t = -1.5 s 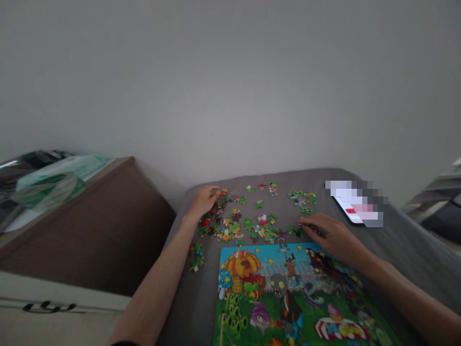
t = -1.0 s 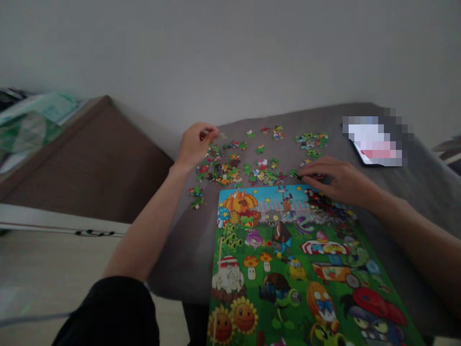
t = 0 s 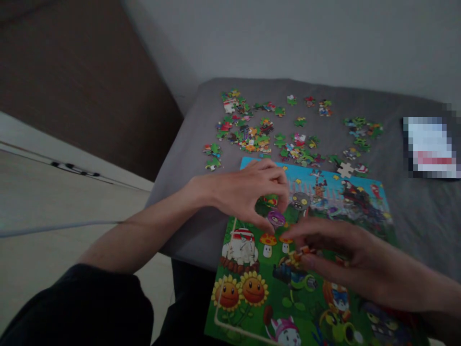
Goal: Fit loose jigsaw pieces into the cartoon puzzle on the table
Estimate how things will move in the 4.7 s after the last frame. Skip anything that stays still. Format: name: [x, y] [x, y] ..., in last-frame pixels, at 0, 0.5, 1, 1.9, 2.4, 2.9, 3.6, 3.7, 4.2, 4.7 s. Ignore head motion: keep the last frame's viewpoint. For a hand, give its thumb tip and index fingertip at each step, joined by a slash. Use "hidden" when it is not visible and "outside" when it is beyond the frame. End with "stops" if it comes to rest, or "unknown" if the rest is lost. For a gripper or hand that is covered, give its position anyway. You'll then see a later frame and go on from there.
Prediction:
orange sunflower jigsaw piece: [292, 258] [274, 252] [276, 283] [250, 283] [250, 283] [251, 283] [251, 281] [251, 282] [251, 282] hidden
left hand: [274, 232]/[277, 213] [255, 261]/[265, 230] [253, 262]/[264, 232] [254, 259]/[264, 232] [253, 259]/[264, 234] [251, 260]/[261, 235] [252, 260]/[261, 236] [251, 258]/[261, 236] [251, 260]/[260, 236] [248, 255]/[260, 235]
right hand: [298, 255]/[287, 251] [282, 251]/[265, 247] [286, 283]/[260, 276] [265, 307]/[249, 295] [263, 307]/[264, 309] [259, 297]/[256, 296] [265, 286]/[263, 298] [268, 291]/[253, 293] [264, 299]/[254, 288] [255, 317]/[242, 287]

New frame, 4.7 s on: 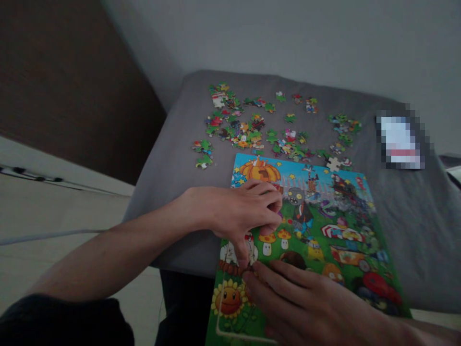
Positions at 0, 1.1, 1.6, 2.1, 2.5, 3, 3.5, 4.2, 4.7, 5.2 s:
left hand: [249, 257]/[260, 234] [260, 244]/[264, 223] [286, 199]/[271, 203] [281, 198]/[270, 202] [281, 196]/[271, 200] [279, 195]/[270, 199] [277, 194]/[269, 199] [277, 194]/[265, 197] [280, 179]/[277, 181] [276, 157]/[268, 163]
right hand: [261, 323]/[244, 292] [335, 160]/[325, 144] [337, 158]/[335, 159] [325, 169]/[323, 150] [327, 167]/[322, 160] [333, 158]/[336, 141] [356, 151]/[344, 145] [358, 150]/[344, 145] [347, 135]/[342, 136] [315, 126]/[305, 116]

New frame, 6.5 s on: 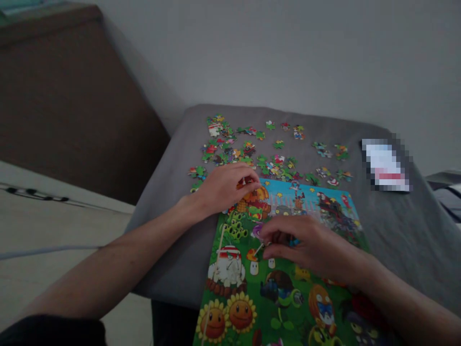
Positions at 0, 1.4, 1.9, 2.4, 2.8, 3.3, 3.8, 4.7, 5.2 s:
green pea-pod jigsaw piece: [259, 248] [238, 238] [230, 234] [228, 229] [228, 231] [228, 227] [233, 230] stops
left hand: [259, 184]/[256, 185] [257, 192]/[253, 194] [240, 179]/[239, 180] [245, 180]/[244, 176] [244, 180]/[245, 176] [250, 187]/[247, 183] [273, 208]/[264, 203] [246, 206]/[246, 204] [245, 205]/[246, 204]
right hand: [259, 250]/[257, 245] [238, 256]/[236, 237] [227, 245]/[229, 224] [234, 249]/[232, 237] [230, 263]/[222, 241] [238, 251]/[231, 239] [265, 208]/[261, 206] [239, 243]/[240, 236] [240, 251]/[238, 243]

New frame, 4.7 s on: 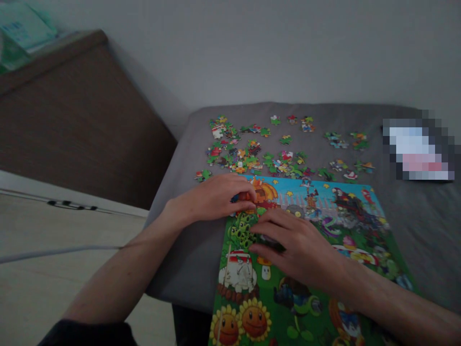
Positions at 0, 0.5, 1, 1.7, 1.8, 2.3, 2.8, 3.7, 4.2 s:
left hand: [254, 207]/[254, 205] [253, 206]/[254, 205] [253, 205]/[253, 205] [239, 167]/[237, 157] [237, 164]/[236, 157] [246, 162]/[248, 152] [232, 166]/[229, 157] [262, 163]/[262, 166] [247, 168]/[247, 168]
right hand: [248, 246]/[250, 238] [250, 254]/[248, 245] [248, 258]/[249, 244] [284, 221]/[272, 220] [285, 219]/[272, 221] [281, 217]/[272, 221] [283, 215]/[272, 218] [309, 190]/[294, 192] [308, 188]/[296, 188]

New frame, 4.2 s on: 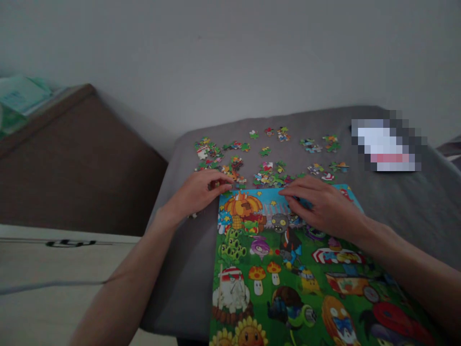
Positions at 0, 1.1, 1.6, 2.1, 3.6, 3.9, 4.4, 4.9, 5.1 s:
white jigsaw piece with red stripes: [203, 153] [200, 151] [199, 151] [197, 149] [231, 281] [234, 282] [234, 279] [230, 278] [230, 278]
left hand: [231, 186]/[233, 185] [200, 157]/[197, 149] [203, 155]/[198, 144] [199, 153]/[193, 140] [232, 286]/[232, 272] outside/[250, 309] [217, 321]/[247, 298] [202, 194]/[205, 184] [205, 167]/[203, 159]
right hand: [288, 197]/[278, 198] [286, 197]/[276, 200] [285, 199]/[275, 202] [286, 201]/[277, 204] [284, 207]/[276, 211] [284, 206]/[277, 210] [284, 206]/[275, 209] stops

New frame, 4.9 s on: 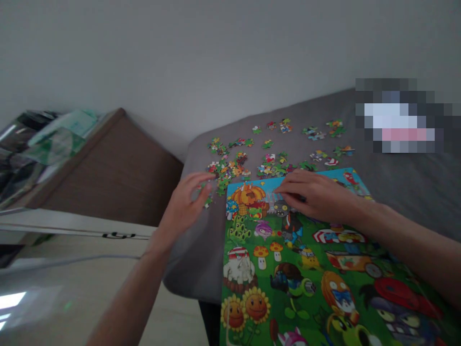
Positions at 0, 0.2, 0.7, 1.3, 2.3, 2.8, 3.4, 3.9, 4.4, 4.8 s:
red jigsaw piece: hidden hidden [210, 166] [256, 185] [245, 180] [197, 167] [207, 168] hidden hidden hidden
dark green jigsaw piece: hidden hidden [215, 168] [275, 183] [271, 182] [304, 159] hidden hidden hidden hidden
left hand: [209, 186]/[213, 178] [213, 164]/[212, 158] [212, 165]/[208, 165] [268, 189]/[261, 184] [245, 180]/[248, 180] [193, 160]/[197, 163] [197, 162]/[202, 160] [223, 182]/[221, 168] [216, 181]/[217, 169] [210, 170]/[210, 163]
right hand: [283, 195]/[276, 197] [282, 195]/[276, 198] [280, 197]/[275, 200] [274, 188]/[275, 195] [275, 190]/[264, 185] [309, 158]/[304, 158] [317, 155]/[309, 152] [310, 161]/[300, 163] [310, 162]/[300, 165] [308, 164]/[299, 166]

